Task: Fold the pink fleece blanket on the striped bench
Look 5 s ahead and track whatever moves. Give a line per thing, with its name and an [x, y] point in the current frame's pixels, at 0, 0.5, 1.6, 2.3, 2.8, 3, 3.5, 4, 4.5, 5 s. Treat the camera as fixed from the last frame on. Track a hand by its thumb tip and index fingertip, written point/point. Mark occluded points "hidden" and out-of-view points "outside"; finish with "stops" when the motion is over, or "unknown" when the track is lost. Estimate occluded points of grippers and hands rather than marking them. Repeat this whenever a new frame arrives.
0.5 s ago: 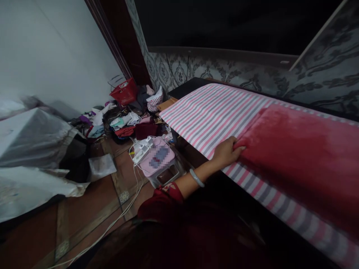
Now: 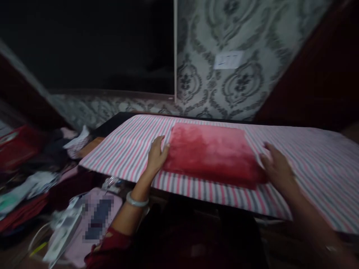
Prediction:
left hand: [171, 144]/[168, 139] [213, 107]/[212, 106] [178, 117]/[177, 113] [179, 110]/[180, 108] [178, 116]/[179, 114] [178, 116]/[179, 114] [177, 116]/[177, 113] [197, 115]/[198, 113] [195, 117]/[198, 115] [182, 108]/[186, 107]

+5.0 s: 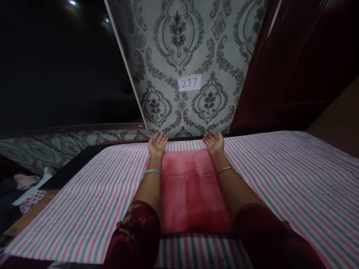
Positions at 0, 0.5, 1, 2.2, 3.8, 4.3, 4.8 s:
folded pink fleece blanket: [191, 189] [191, 189] [191, 189] [191, 189] [187, 198] [189, 196] [186, 192]
left hand: [154, 138]/[159, 135] [154, 144]/[157, 141] [152, 143]/[155, 140] [170, 142]/[175, 138] [145, 194]/[144, 182] [153, 168]/[147, 164] [152, 140]/[147, 136]
right hand: [218, 133]/[209, 132] [218, 136]/[209, 136] [214, 136]/[208, 137] [202, 135]/[197, 136] [236, 194]/[230, 170] [221, 172]/[225, 156] [210, 139]/[214, 131]

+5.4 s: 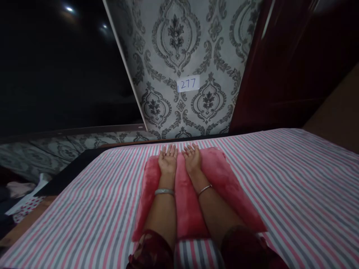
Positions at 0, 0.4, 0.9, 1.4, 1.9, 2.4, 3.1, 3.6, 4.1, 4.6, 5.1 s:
folded pink fleece blanket: [187, 191] [187, 191] [187, 191] [187, 191] [187, 191] [187, 191] [187, 191] [187, 191] [191, 190] [195, 195] [194, 193]
left hand: [162, 150]/[165, 147] [162, 149]/[165, 146] [153, 147]/[158, 144] [156, 147]/[159, 144] [160, 144]/[160, 140] [169, 146]/[172, 142] [166, 144]/[170, 141] [134, 166]/[132, 162] [152, 191]/[143, 181] [142, 209]/[136, 187] [148, 227]/[143, 203]
right hand: [196, 146]/[192, 144] [201, 141]/[198, 139] [215, 138]/[210, 135] [218, 138]/[210, 138] [207, 134]/[205, 134] [198, 141]/[192, 141] [217, 138]/[211, 137] [242, 171]/[236, 171] [233, 185]/[234, 171] [248, 194]/[240, 177] [245, 221]/[241, 192]

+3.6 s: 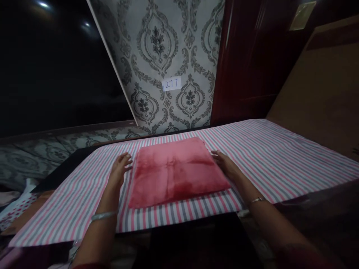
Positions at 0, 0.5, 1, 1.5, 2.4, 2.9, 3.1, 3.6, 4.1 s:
folded pink fleece blanket: [176, 170] [176, 169] [177, 170] [177, 170] [179, 175] [181, 185] stops
left hand: [127, 154]/[125, 152] [144, 173]/[137, 168] [136, 183]/[130, 171] [142, 200]/[137, 182] [127, 135]/[126, 134] [145, 145]/[141, 145] [156, 128]/[157, 128] [156, 144]/[156, 142] [151, 141]/[152, 139]
right hand: [215, 152]/[211, 152] [207, 161]/[210, 153] [216, 166]/[214, 157] [214, 185]/[212, 166] [206, 122]/[207, 128] [198, 132]/[197, 131] [188, 122]/[185, 121] [191, 136]/[186, 135] [193, 133]/[188, 133]

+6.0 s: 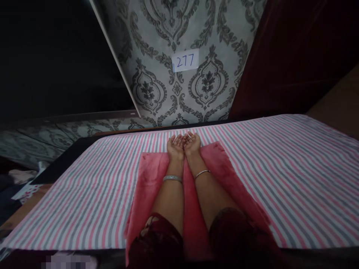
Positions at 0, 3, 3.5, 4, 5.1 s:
folded pink fleece blanket: [191, 196] [190, 208] [190, 206] [200, 200] [196, 198]
left hand: [170, 138]/[174, 135] [146, 191]/[141, 178] [146, 192]/[142, 179] [143, 194]/[139, 180] [142, 195]/[136, 179]

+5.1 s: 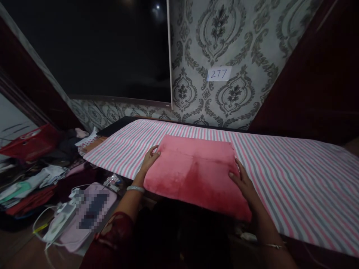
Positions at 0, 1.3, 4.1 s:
folded pink fleece blanket: [196, 170] [195, 162] [204, 160]
left hand: [163, 152]/[159, 147] [162, 147]/[157, 142] [163, 137]/[172, 143]
right hand: [229, 172]/[234, 159] [237, 163]/[240, 156] unknown

